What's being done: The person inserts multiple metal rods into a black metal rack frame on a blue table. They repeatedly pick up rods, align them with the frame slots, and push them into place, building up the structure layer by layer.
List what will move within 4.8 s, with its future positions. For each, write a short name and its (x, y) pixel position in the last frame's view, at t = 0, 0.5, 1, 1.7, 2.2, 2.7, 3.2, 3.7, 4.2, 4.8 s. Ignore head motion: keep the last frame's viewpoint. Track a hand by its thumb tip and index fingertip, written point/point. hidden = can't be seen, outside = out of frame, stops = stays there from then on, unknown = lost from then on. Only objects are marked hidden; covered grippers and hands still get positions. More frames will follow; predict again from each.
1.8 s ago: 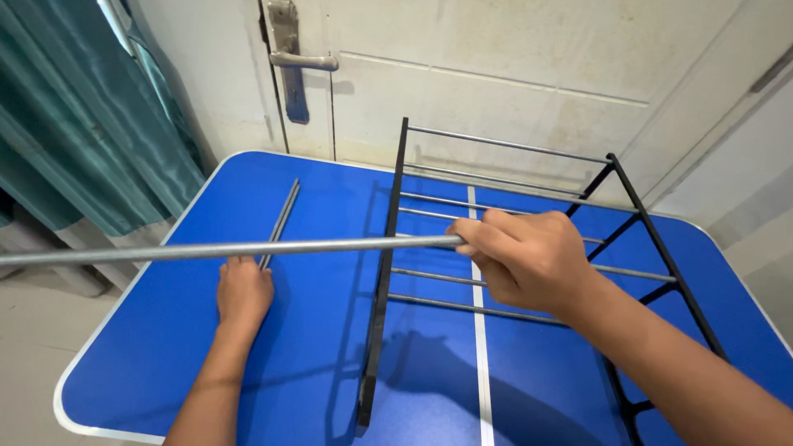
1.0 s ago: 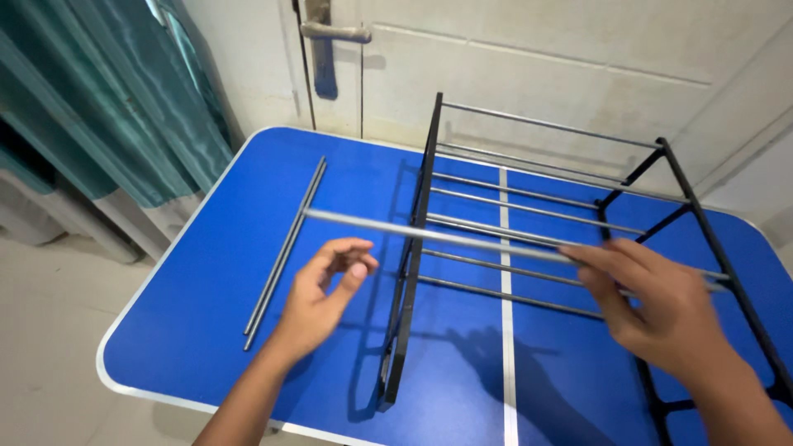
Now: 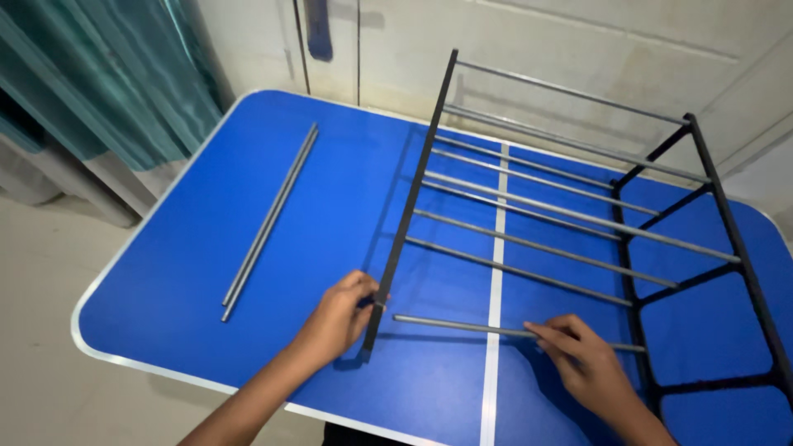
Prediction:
silver metal rod: (518, 333) (535, 336) (522, 338) (520, 334) (517, 332) (512, 330) (504, 336) (511, 338) stops
black rack frame with silver bars: (560, 225) (559, 225) (556, 223) (556, 224) (552, 224) (550, 222) (546, 228) (550, 231) (541, 232) (540, 231)
left hand: (375, 306)/(380, 289) (380, 307)/(380, 294) (376, 306)/(382, 293) (377, 306)/(383, 295) (376, 309)/(380, 297) (380, 309)/(380, 298) (393, 324)/(393, 299) (402, 321)/(399, 312) stops
right hand: (542, 348)/(527, 325) (547, 350)/(535, 331) (531, 351)/(515, 333) (532, 344)/(520, 327) (519, 343)/(518, 328) (514, 340)/(511, 326) (672, 419)/(679, 410) (681, 397)/(672, 374) (647, 379)/(642, 366) (646, 378)/(640, 365)

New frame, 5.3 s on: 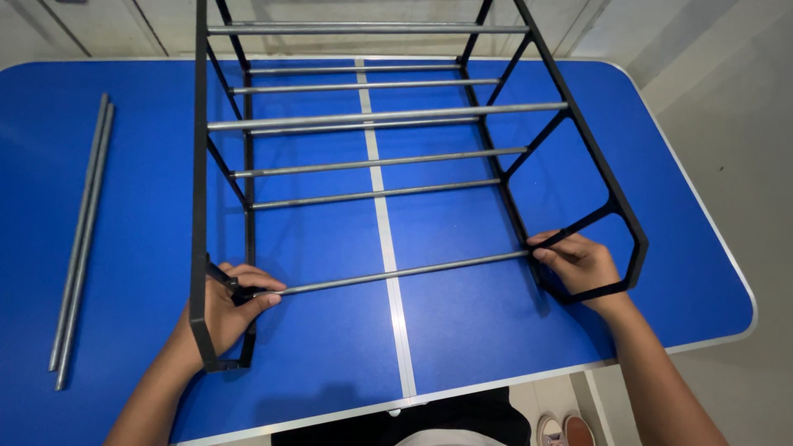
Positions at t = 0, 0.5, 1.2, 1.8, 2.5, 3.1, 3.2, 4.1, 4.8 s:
silver metal rod: (87, 242) (87, 242) (87, 242) (87, 242) (87, 242) (84, 244) (83, 251) (324, 240) (404, 242)
black rack frame with silver bars: (385, 149) (390, 141) (389, 143) (394, 140) (363, 155) (363, 155) (363, 155) (363, 155) (397, 136)
left hand: (281, 299)/(282, 290) (280, 290)/(277, 277) (274, 296)/(270, 286) (273, 297)/(267, 287) (126, 272)/(100, 245) (83, 280)/(67, 287) (82, 279)/(66, 286) (152, 329)/(152, 292) (230, 291)/(217, 265)
right hand: (538, 253)/(533, 244) (541, 250)/(541, 237) (530, 258)/(534, 249) (533, 259)/(537, 249) (568, 230)/(566, 212) (437, 249)/(433, 241) (405, 259)/(396, 253) (310, 244)/(273, 227) (388, 258)/(357, 244)

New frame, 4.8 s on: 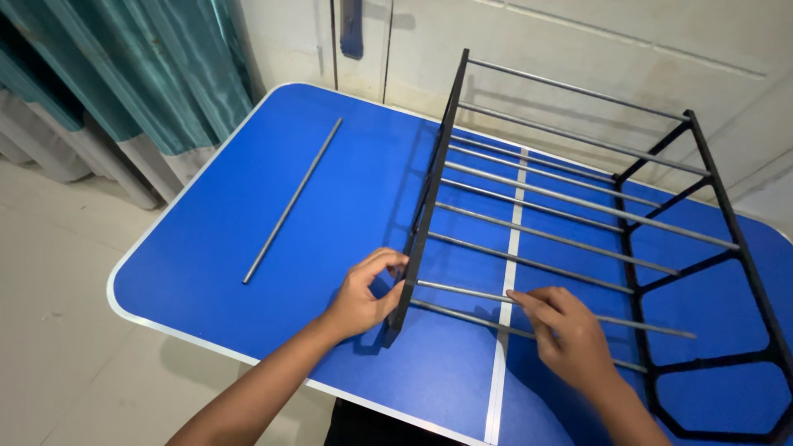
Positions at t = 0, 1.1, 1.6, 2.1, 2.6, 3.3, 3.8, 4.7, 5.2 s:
silver metal rod: (545, 307) (549, 319) (546, 313) (522, 317) (527, 315) (531, 321) (530, 318) stops
black rack frame with silver bars: (570, 222) (573, 223) (562, 223) (543, 226) stops
left hand: (407, 284)/(406, 262) (410, 289)/(410, 273) (412, 290)/(416, 273) (422, 293)/(422, 284) (421, 285)/(426, 284) (419, 286)/(424, 285) (414, 283)/(419, 285) (415, 283)/(419, 285) (423, 282)/(424, 280)
right hand: (530, 313)/(512, 291) (514, 317)/(507, 303) (510, 318)/(503, 298) (613, 371)/(615, 345) (704, 395)/(715, 370) (696, 369)/(687, 358) (697, 367)/(687, 357) (696, 371)/(685, 361) (691, 371)/(689, 355)

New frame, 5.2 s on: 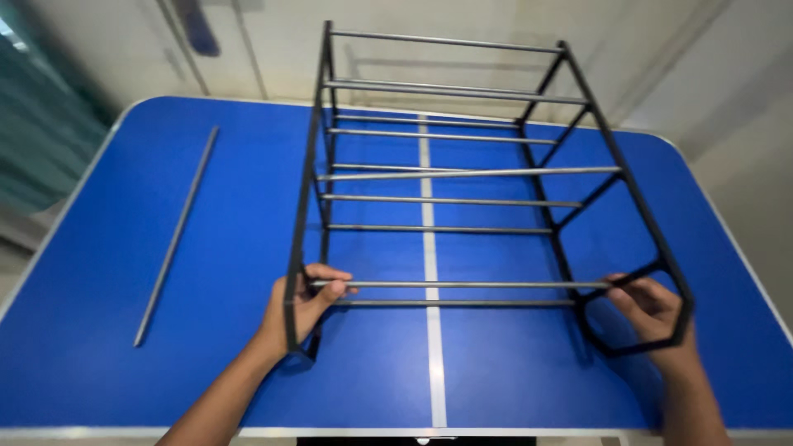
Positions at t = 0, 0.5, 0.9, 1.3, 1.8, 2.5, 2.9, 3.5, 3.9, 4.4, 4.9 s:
left hand: (345, 282)/(348, 279) (270, 210)/(267, 194) (324, 138)/(312, 122) (322, 142)/(330, 138) (314, 138)/(334, 134) (319, 139)/(337, 136) (313, 143)/(325, 138) (283, 235)/(311, 255) (306, 223)/(308, 275) (310, 224)/(306, 273) (307, 228)/(315, 270)
right hand: (614, 293)/(611, 278) (613, 206)/(607, 185) (386, 201)/(380, 169) (376, 182)/(379, 172) (378, 162)/(391, 164) (374, 161)/(385, 158) (486, 197)/(483, 164) (658, 274)/(624, 276) (613, 236)/(593, 260) (612, 236)/(589, 266) (631, 243)/(595, 271)

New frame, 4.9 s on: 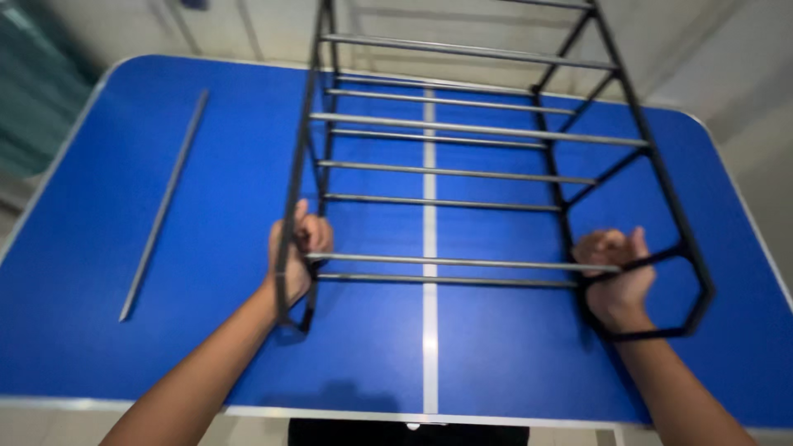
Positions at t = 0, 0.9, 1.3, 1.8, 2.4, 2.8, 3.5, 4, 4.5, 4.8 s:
silver metal rod: (166, 202) (166, 202) (157, 150) (373, 250) (452, 201) (460, 211) (474, 235) (480, 244) (459, 242) (475, 244)
black rack frame with silver bars: (465, 156) (451, 166) (451, 166) (451, 166) (451, 166) (451, 166) (463, 166) (462, 167) (471, 163) (480, 166)
left hand: (297, 205)/(305, 249) (159, 228)/(151, 218) (130, 220)/(122, 198) (307, 295)/(314, 271) (247, 226)/(247, 211) (274, 234)/(269, 209) (283, 249)/(276, 220) (282, 248)/(274, 220) (289, 240)/(268, 198) (320, 235)/(314, 218)
right hand: (642, 229)/(602, 257) (566, 293)/(562, 302) (404, 305)/(409, 294) (373, 253)/(340, 233) (437, 204)/(448, 211) (430, 213)/(454, 224) (414, 240)/(437, 243) (410, 244)/(430, 243) (564, 289)/(573, 244) (698, 293)/(720, 255)

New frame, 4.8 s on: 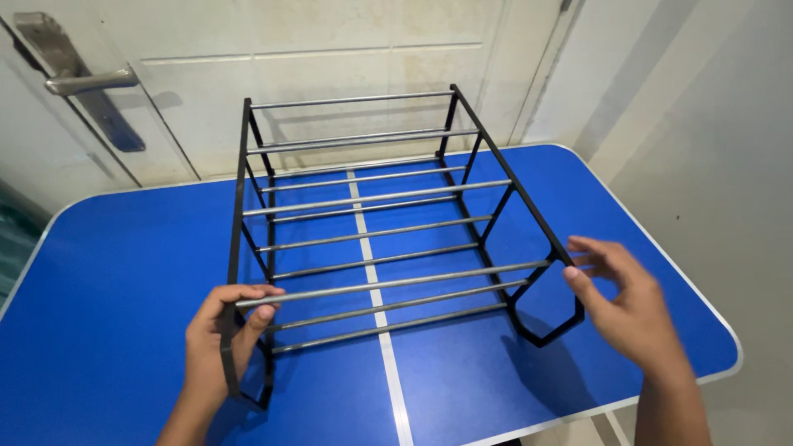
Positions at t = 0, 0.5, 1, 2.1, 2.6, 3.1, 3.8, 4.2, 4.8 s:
left hand: (269, 308)/(261, 294) (264, 307)/(256, 303) (267, 304)/(259, 301) (267, 304)/(259, 302) (267, 305)/(261, 302) (272, 298)/(264, 293) (255, 310)/(229, 283) (274, 314)/(261, 288) (277, 316)/(268, 297)
right hand: (567, 273)/(572, 241) (577, 258)/(571, 240) (575, 256)/(567, 241) (572, 259)/(565, 245) (572, 258)/(563, 242) (573, 255)/(561, 243) (585, 244)/(547, 239) (565, 260)/(515, 239) (547, 259)/(500, 251)

